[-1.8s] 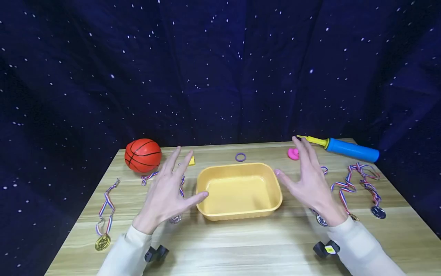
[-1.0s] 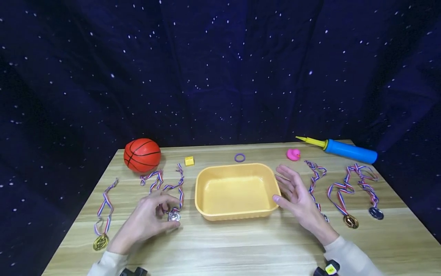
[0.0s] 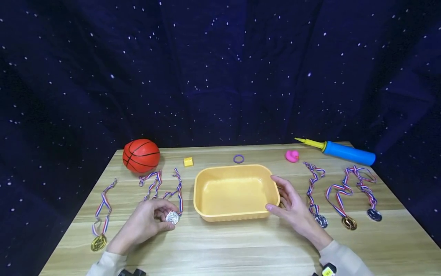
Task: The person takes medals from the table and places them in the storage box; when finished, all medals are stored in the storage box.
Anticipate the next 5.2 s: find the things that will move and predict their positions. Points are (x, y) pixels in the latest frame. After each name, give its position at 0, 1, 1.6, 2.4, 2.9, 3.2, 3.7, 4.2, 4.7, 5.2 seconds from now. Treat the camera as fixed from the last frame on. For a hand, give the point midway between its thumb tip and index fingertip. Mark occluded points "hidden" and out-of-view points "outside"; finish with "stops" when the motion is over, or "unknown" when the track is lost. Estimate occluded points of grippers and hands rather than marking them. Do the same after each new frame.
bronze medal with striped ribbon: (172, 218) (177, 198) (178, 176) (205, 141) (241, 157) (250, 173) (254, 192) (255, 202) (251, 204) (251, 204)
left hand: (174, 218) (177, 197) (177, 175) (203, 143) (238, 157) (247, 172) (248, 188) (249, 199) (246, 185) (224, 168)

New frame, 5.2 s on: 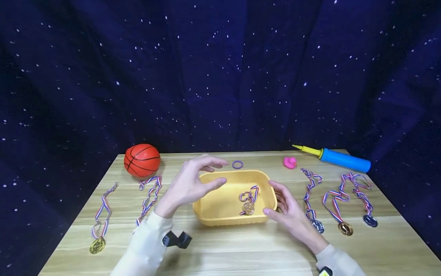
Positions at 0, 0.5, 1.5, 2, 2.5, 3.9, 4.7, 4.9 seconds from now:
silver medal with striped ribbon: (139, 232) (139, 232) (139, 232) (140, 231) (143, 229) (152, 210) (154, 172) (162, 164)
left hand: (222, 172) (183, 184) (147, 212) (147, 222) (145, 226) (152, 209) (158, 173) (165, 166)

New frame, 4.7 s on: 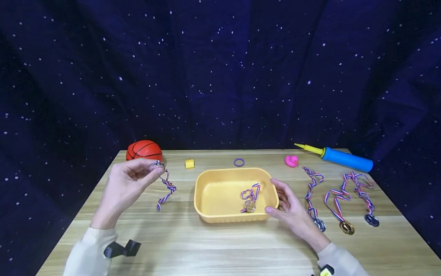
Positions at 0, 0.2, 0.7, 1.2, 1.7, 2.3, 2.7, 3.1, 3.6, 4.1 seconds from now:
silver medal with striped ribbon: (156, 168) (165, 160) (193, 136) (223, 148) (231, 170) (238, 193) (238, 204) (238, 210) stops
left hand: (160, 169) (167, 162) (195, 139) (224, 150) (231, 172) (234, 190) (234, 203) (231, 197) (223, 173) (174, 167)

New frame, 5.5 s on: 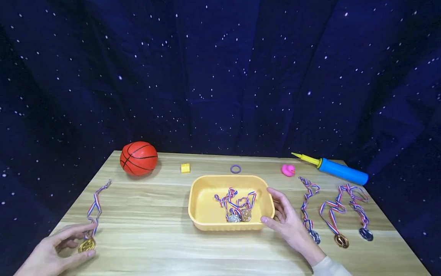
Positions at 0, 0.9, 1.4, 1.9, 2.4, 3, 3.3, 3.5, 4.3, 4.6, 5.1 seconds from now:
gold medal with striped ribbon: (87, 246) (88, 245) (89, 242) (89, 238) (100, 214) (127, 176) (149, 160) (161, 154) (214, 181) (216, 192) (220, 204)
left hand: (95, 235) (93, 242) (92, 239) (92, 236) (101, 211) (128, 174) (150, 160) (162, 154) (211, 179) (214, 189) (217, 199)

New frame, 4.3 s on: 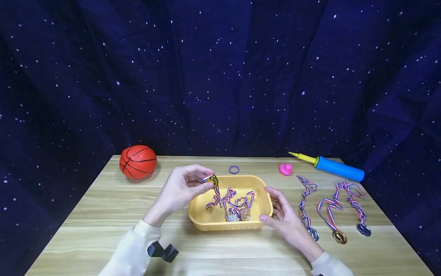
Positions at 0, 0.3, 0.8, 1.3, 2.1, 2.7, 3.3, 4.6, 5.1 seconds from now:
gold medal with striped ribbon: (212, 182) (215, 192) (219, 204) (217, 211) (217, 215) stops
left hand: (209, 179) (213, 189) (216, 199) (217, 206) (210, 188) (202, 188) (193, 199) stops
right hand: (258, 200) (258, 200) (258, 200) (258, 200) (258, 201) (259, 200) (258, 200) (310, 213) (304, 229)

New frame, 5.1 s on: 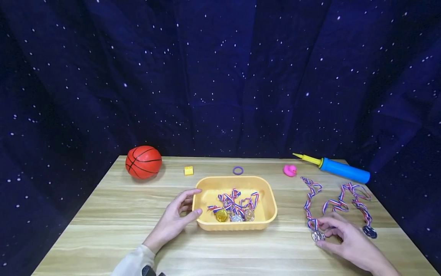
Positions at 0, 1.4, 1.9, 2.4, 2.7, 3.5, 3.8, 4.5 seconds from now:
silver medal with striped ribbon: (318, 236) (315, 223) (313, 213) (316, 181) (315, 170) (300, 136) (272, 138) (244, 173)
right hand: (308, 230) (307, 220) (306, 210) (309, 182) (309, 170) (294, 137) (269, 138) (242, 170)

